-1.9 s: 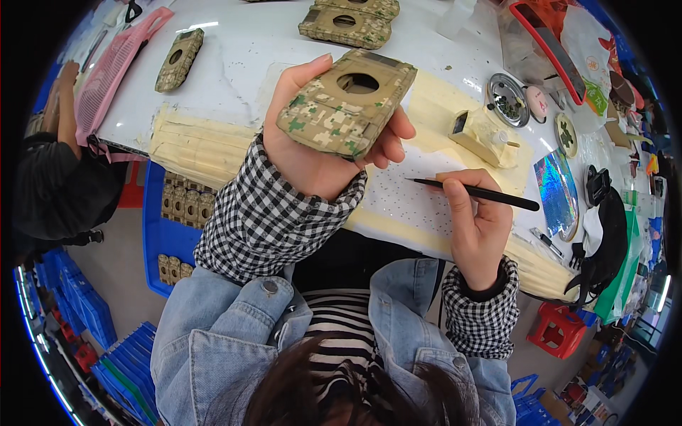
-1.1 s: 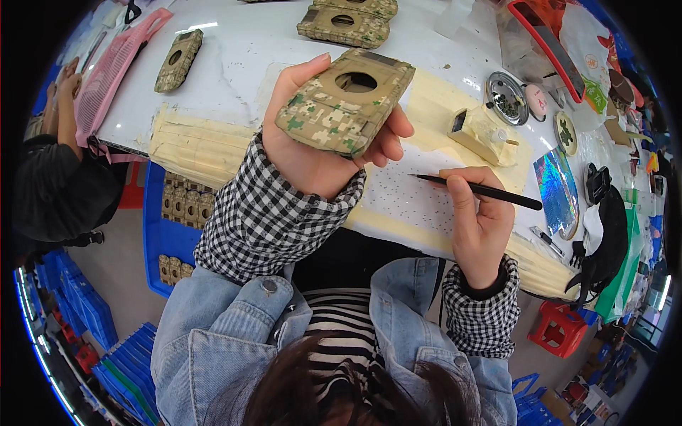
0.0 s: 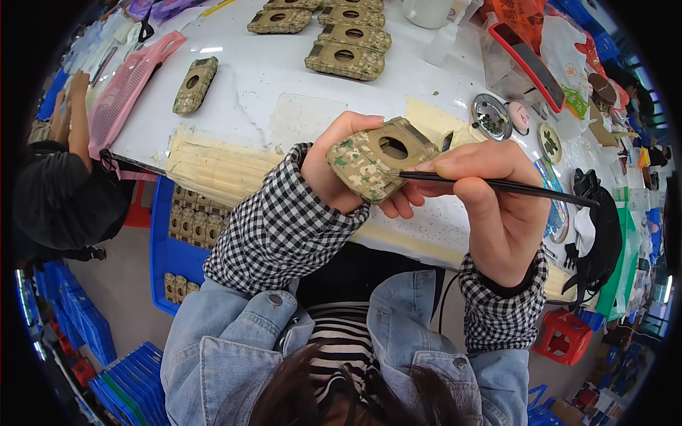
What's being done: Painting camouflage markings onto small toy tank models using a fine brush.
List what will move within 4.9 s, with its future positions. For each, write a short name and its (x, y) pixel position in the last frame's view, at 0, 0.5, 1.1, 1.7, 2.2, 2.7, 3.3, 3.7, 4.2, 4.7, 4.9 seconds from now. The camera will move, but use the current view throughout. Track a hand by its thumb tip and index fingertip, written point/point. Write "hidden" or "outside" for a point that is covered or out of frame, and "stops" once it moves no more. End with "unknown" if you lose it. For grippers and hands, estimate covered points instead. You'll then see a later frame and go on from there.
camouflage toy tank hull: (382, 159) (383, 158) (382, 158) (382, 159) (381, 158) (369, 149) (374, 153) (367, 151) (368, 150) (370, 152) (378, 153)
black tweezers: (497, 186) (496, 187) (495, 186) (493, 185) (505, 188) (439, 394) (483, 349) (448, 391) (424, 377) (477, 394) (479, 377)
left hand: (364, 113)/(422, 163) (364, 110)/(423, 159) (364, 111)/(424, 158) (362, 111)/(421, 159) (364, 113)/(422, 159) (355, 107)/(416, 146) (357, 109)/(415, 147) (354, 107)/(417, 146) (352, 106)/(415, 132) (352, 108)/(416, 137) (355, 109)/(421, 141)
right hand: (454, 183)/(446, 169) (452, 185)/(445, 167) (452, 183)/(443, 166) (460, 185)/(445, 169) (501, 193)/(474, 168) (473, 401)/outside (532, 357)/(499, 373) (520, 394)/(450, 420) (518, 374)/(457, 393) (502, 423)/(515, 419) outside

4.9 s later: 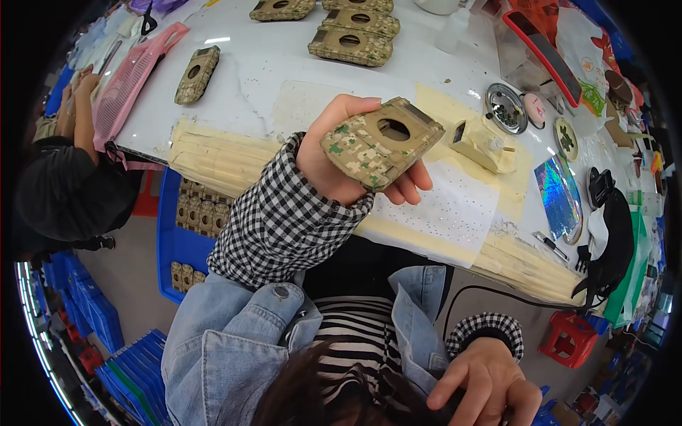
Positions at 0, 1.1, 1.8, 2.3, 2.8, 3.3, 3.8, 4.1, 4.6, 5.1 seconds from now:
camouflage toy tank hull: (383, 143) (386, 149) (387, 148) (387, 148) (388, 144) (233, 92) (229, 71) (216, 63) stops
camouflage toy tank hull: (351, 47) (351, 47) (351, 47) (351, 47) (351, 47) (351, 47) (351, 47) (351, 47) (351, 47) (325, 67)
black tweezers: (478, 390) (482, 234) (482, 236) (508, 238) (531, 239) (581, 260) (565, 250) (565, 250) (560, 248) (558, 246)
left hand: (358, 95)/(429, 129) (362, 97)/(427, 138) (364, 99)/(426, 135) (364, 99)/(426, 135) (366, 97)/(429, 132) (218, 88)/(234, 73) (217, 60)/(214, 54) (232, 90)/(205, 59) (313, 73)/(327, 43) (315, 92)/(307, 43)
right hand: outside (423, 217)/(438, 183) (422, 220)/(435, 183) unknown

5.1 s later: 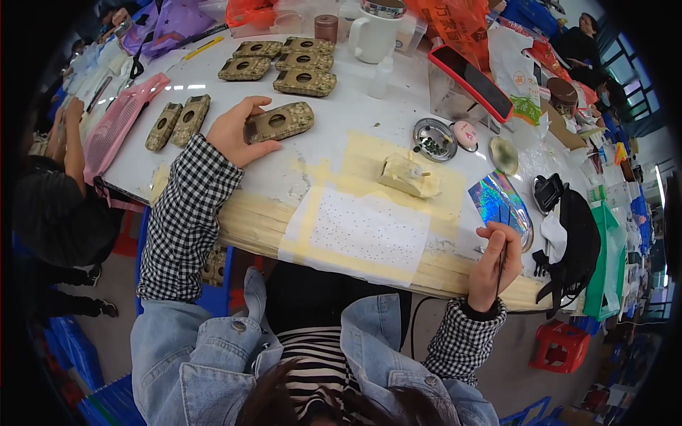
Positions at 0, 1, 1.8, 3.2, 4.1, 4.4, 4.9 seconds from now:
camouflage toy tank hull: (279, 122) (353, 156) (365, 173) (361, 170) (357, 158) stops
black tweezers: (502, 256) (464, 202) (462, 208) (481, 190) (416, 247) (415, 238) (413, 239)
thin needle applicator with wooden handle: (425, 174) (425, 174) (411, 171) (447, 169) (430, 171) stops
left hand: (272, 144)/(266, 101) (325, 140)/(349, 133) (342, 152)/(363, 146) (336, 147)/(358, 142) (324, 136)/(358, 139) (324, 136)/(359, 139) unknown
right hand: (500, 232)/(492, 226) (441, 183)/(448, 167) (428, 186)/(434, 174) (459, 169)/(465, 166) (392, 244)/(394, 233) (391, 233)/(388, 228) (387, 233)/(385, 230)

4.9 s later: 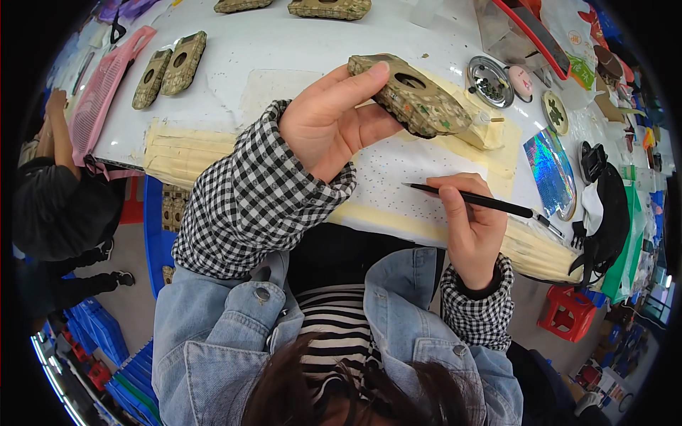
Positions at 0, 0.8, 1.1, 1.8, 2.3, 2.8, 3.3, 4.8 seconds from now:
camouflage toy tank hull: (411, 96) (410, 96) (410, 97) (422, 133) stops
black tweezers: (470, 198) (472, 199) (509, 219) (537, 204) (525, 228) (510, 250) stops
right hand: (440, 189)/(436, 184) (444, 190)/(439, 184) (485, 213)/(483, 191) (511, 195)/(496, 166) (473, 213)/(484, 176) (458, 239)/(470, 192) stops

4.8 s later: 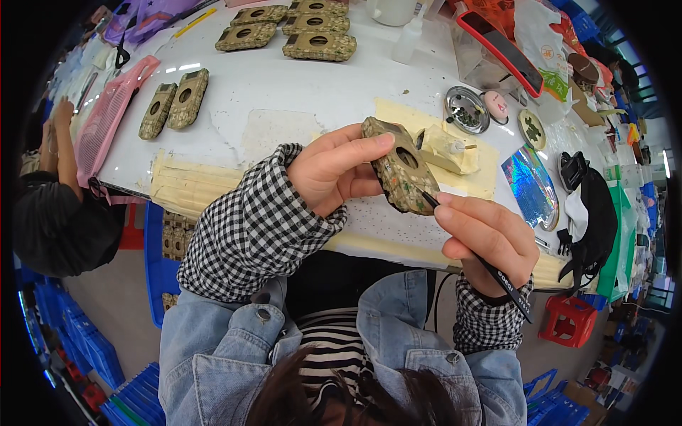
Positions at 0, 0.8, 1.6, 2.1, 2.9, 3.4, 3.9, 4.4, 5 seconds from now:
camouflage toy tank hull: (402, 166) (402, 166) (403, 167) (402, 167) (401, 166) (402, 166) (401, 158) (391, 158) (392, 153)
black tweezers: (481, 258) (485, 252) (485, 252) (483, 252) (481, 252) (498, 245) (515, 237) (532, 225) (503, 190)
left hand: (383, 132)/(402, 135) (383, 132)/(402, 136) (383, 132)/(402, 135) (383, 131)/(402, 136) (380, 130)/(401, 136) (382, 131)/(403, 136) (371, 122)/(402, 135) (363, 124)/(404, 133) (359, 117)/(393, 116)

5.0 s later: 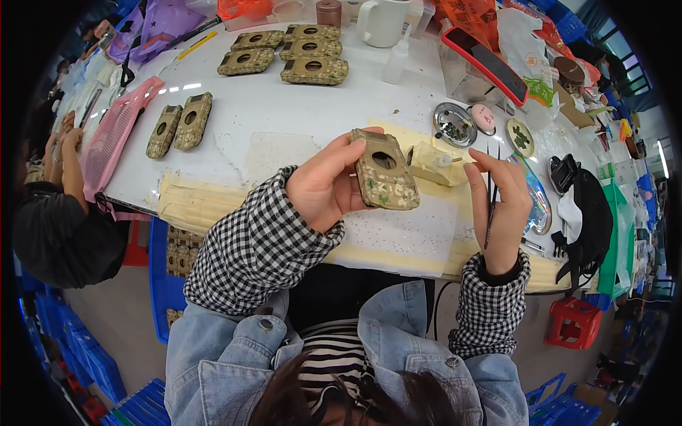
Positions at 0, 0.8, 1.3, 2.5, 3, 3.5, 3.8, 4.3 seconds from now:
black tweezers: (491, 198) (456, 257) (447, 254) (447, 253) (461, 254) (488, 199) (485, 194) (473, 209)
thin needle applicator with wooden handle: (456, 160) (456, 160) (456, 160) (456, 160) (456, 160) (456, 160) (456, 159) (414, 174)
right hand: (472, 169)/(480, 155) (413, 244)/(439, 211) (412, 230)/(423, 215) (412, 227)/(422, 212) (430, 233)/(443, 213) (472, 164)/(475, 155) (466, 163)/(471, 155) (438, 181)/(438, 166)

